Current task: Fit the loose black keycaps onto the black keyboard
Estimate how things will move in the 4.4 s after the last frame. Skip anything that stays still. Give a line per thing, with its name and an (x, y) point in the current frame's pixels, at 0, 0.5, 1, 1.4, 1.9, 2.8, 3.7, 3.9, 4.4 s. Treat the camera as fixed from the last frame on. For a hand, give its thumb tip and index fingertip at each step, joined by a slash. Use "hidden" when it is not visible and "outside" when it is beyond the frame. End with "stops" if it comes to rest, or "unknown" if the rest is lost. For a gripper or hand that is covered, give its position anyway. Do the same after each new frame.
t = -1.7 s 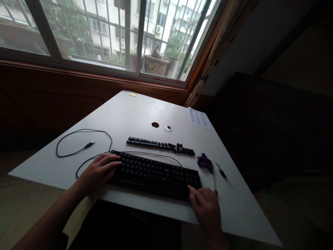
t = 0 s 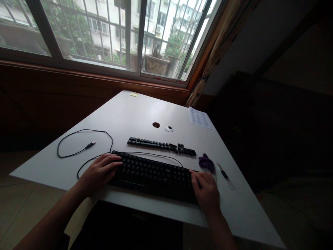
small black keycap: (179, 145) (179, 145) (177, 143) (177, 142) (177, 142) (194, 186) (197, 187) (194, 190) (191, 190)
right hand: (193, 177)/(189, 171) (185, 148)/(180, 143) (182, 146)/(178, 142) (182, 141)/(179, 139) (178, 141)/(176, 142) (197, 188)/(194, 185) (199, 195)/(195, 184) (197, 198)/(193, 187) (192, 199)/(190, 188)

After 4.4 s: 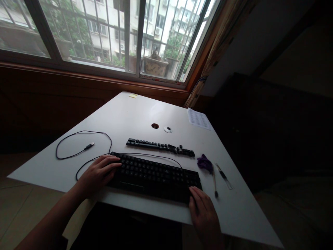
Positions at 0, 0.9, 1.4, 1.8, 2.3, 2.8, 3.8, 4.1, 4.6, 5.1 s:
right hand: (191, 200)/(189, 188) (196, 200)/(194, 188) (196, 200)/(194, 188) (197, 200)/(194, 188) (193, 202)/(187, 188) (193, 202)/(187, 189) (191, 202)/(186, 189) (191, 202)/(187, 189) (190, 201)/(188, 188) (192, 161)/(188, 155)

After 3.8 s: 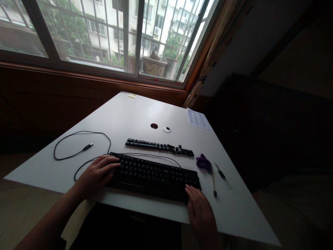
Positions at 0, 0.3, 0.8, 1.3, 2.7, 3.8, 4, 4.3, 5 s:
small black keycap: (180, 147) (180, 147) (180, 147) (180, 147) (179, 146) (199, 185) (197, 187) stops
left hand: (112, 169)/(121, 165) (112, 169)/(119, 159) (109, 163)/(113, 154) (110, 164)/(114, 155) stops
right hand: (190, 202)/(185, 189) (190, 201)/(186, 188) (189, 201)/(187, 188) (190, 161)/(187, 155) (180, 145)/(179, 145) (202, 189)/(200, 184) (200, 190)/(196, 187) stops

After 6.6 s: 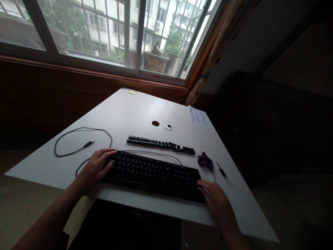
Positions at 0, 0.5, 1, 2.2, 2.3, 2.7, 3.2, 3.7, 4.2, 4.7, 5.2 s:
right hand: (201, 189)/(198, 185) (201, 191)/(198, 187) (200, 191)/(197, 186) (194, 196)/(193, 184) (194, 195)/(193, 183) (194, 193)/(193, 181) (195, 191)/(193, 181) (196, 193)/(196, 182) (195, 195)/(193, 186) (195, 195)/(193, 185) (191, 197)/(188, 186)

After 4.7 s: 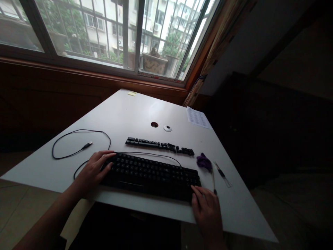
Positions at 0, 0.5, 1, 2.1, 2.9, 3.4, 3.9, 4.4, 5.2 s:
wide black keycap: (131, 139) (131, 139) (131, 139) (131, 139) (131, 139) (131, 139) (131, 139) (130, 137) (104, 170)
left hand: (112, 164)/(116, 155) (112, 164)/(116, 155) (112, 164)/(116, 155) (111, 164)/(116, 155) (111, 164)/(115, 155) (114, 147)/(118, 143) (131, 138)/(130, 138) (132, 138)/(131, 138) (103, 171)/(107, 169)

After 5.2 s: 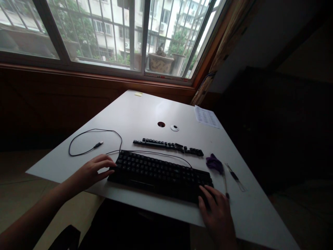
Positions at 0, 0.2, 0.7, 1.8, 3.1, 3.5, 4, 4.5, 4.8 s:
right hand: (200, 199)/(200, 187) (200, 199)/(200, 187) (200, 199)/(200, 187) (200, 198)/(200, 187) (201, 197)/(200, 188) (148, 188)/(142, 178) (125, 185)/(119, 173) stops

